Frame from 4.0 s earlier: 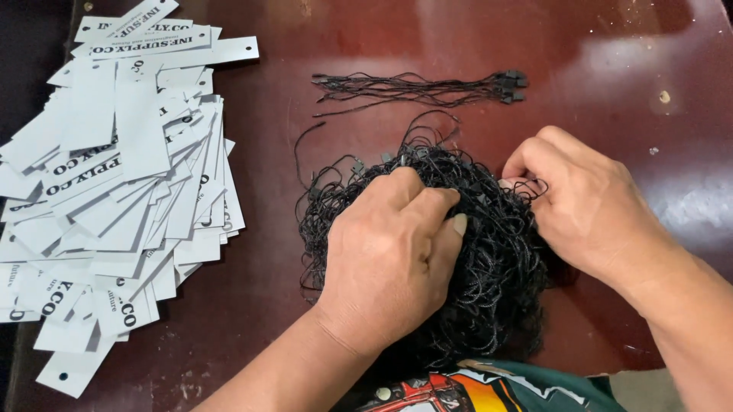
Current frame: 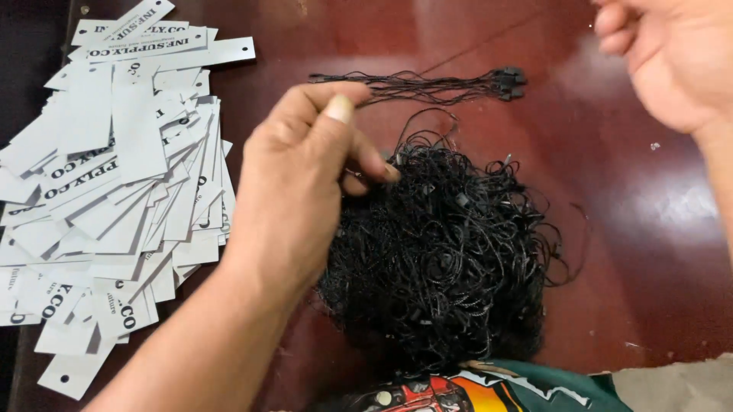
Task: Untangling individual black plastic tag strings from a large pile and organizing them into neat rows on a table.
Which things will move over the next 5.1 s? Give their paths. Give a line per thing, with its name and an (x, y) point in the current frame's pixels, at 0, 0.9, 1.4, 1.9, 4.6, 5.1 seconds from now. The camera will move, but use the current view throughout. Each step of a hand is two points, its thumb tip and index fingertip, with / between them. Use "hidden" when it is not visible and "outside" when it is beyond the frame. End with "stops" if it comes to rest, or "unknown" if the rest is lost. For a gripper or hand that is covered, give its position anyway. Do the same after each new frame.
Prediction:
single black tag string: (475, 48) (423, 80) (425, 80) hidden hidden hidden
left hand: (340, 103)/(368, 98) (335, 88)/(330, 102) (333, 91)/(332, 99) (345, 102)/(353, 88) (645, 163)/(574, 54) (535, 163)/(557, 144)
right hand: outside (522, 69)/(518, 70) (533, 63)/(518, 59) (544, 138)/(528, 128) unknown

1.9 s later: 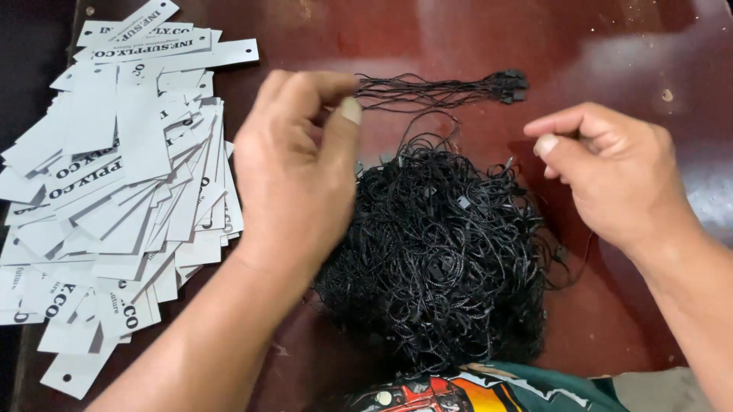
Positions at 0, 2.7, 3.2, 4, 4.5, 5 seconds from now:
single black tag string: hidden hidden hidden (440, 53) (421, 81) (420, 84)
left hand: (347, 106)/(355, 92) (644, 171)/(574, 61) (535, 169)/(557, 150) (329, 72)/(334, 94) (315, 87)/(320, 102) (316, 96)/(323, 105)

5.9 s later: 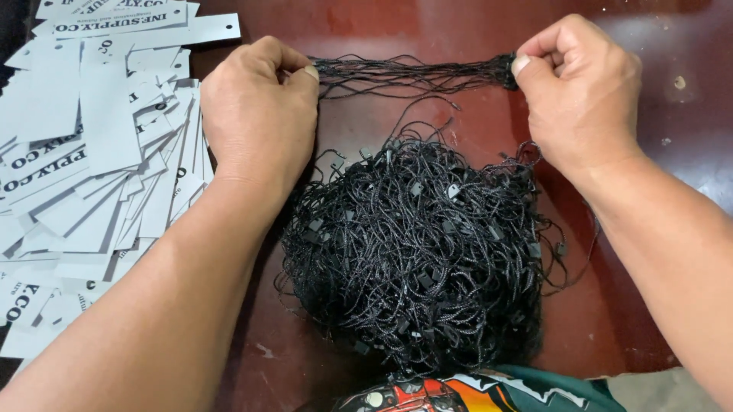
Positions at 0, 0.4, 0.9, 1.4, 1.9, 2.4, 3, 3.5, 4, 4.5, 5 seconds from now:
bundle of straightened black tag strings: (415, 77) (415, 77) (429, 74) (428, 76) (425, 73) (426, 70) (439, 71) (432, 71) (420, 73) stops
left hand: (303, 73)/(308, 79) (284, 56)/(293, 51) (427, 78)/(390, 18) (431, 106)/(394, 54) (402, 79)/(387, 39) (386, 66)/(384, 37) (435, 103)/(398, 68) (411, 94)/(366, 68) (356, 85)/(340, 62) (331, 127)/(347, 131) (325, 140)/(334, 119)
right hand: (531, 60)/(526, 67) (538, 49)/(526, 45) (508, 72)/(505, 17) (492, 89)/(487, 44) (540, 69)/(525, 30) (559, 63)/(532, 24) (504, 74)/(496, 47) stops

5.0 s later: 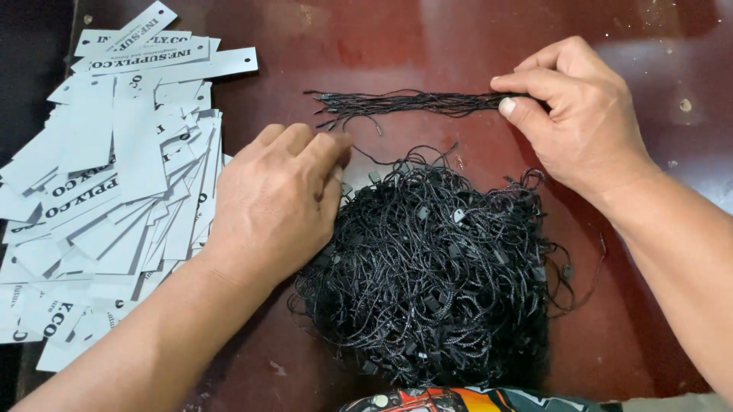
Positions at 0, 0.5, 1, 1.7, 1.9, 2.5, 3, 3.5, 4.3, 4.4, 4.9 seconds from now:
left hand: (334, 167)/(342, 147) (335, 170)/(374, 133) (309, 231)/(329, 227) (349, 128)/(352, 106) (455, 155)/(440, 131) (357, 109)/(320, 42) (357, 193)/(311, 199) (360, 163)/(352, 148) (368, 85)/(340, 96) (367, 77)/(340, 98) (351, 102)/(335, 101)

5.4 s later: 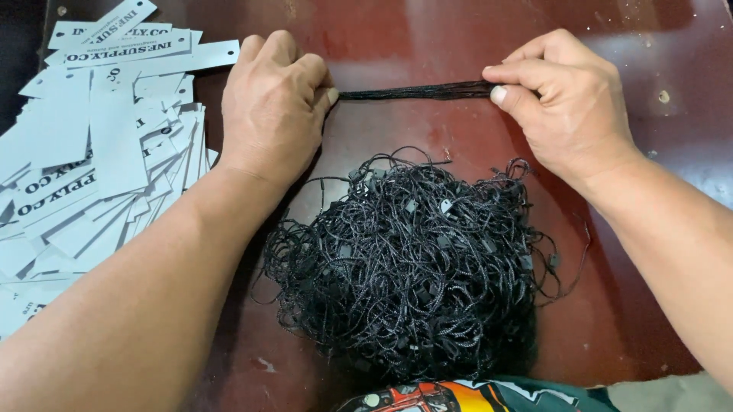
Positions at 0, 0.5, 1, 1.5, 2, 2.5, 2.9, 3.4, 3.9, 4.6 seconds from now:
left hand: (334, 91)/(315, 94) (329, 74)/(314, 81) (330, 83)/(310, 89) (332, 79)/(311, 88) (234, 38)/(212, 64) (433, 225)/(409, 217) (432, 225)/(413, 194) (429, 214)/(416, 199) (426, 212)/(416, 205) (552, 236)/(552, 146)
right hand: (498, 86)/(487, 69) (500, 84)/(487, 67) (500, 85)/(489, 65) (504, 85)/(493, 64) (597, 60)/(580, 35) (519, 183)/(505, 170) (563, 209)/(549, 204) (522, 253)/(532, 249) (555, 229)/(539, 225) (523, 184)/(513, 170)

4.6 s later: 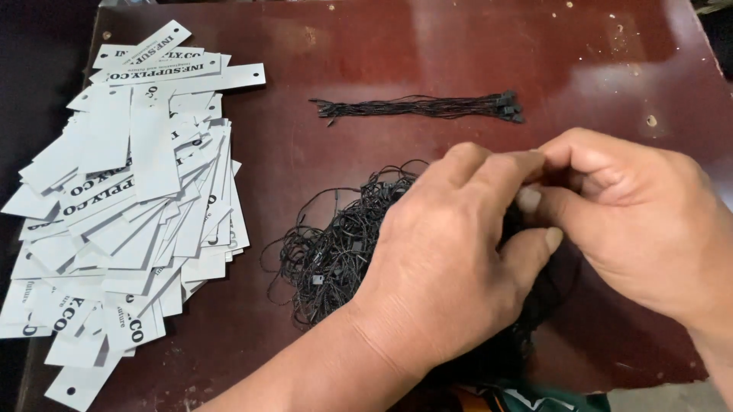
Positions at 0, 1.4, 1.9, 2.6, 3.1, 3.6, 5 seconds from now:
pair of black tag strings: (536, 181) (603, 96) (608, 107) (534, 90) (496, 104) (522, 143) (407, 115)
left hand: (544, 240)/(544, 161) (542, 222)/(503, 184) (559, 217)/(554, 238) (526, 141)/(540, 147) (372, 148)/(363, 189) (357, 170)/(344, 159) (296, 59)/(292, 116)
right hand: (520, 196)/(511, 184) (697, 71)/(670, 55) unknown

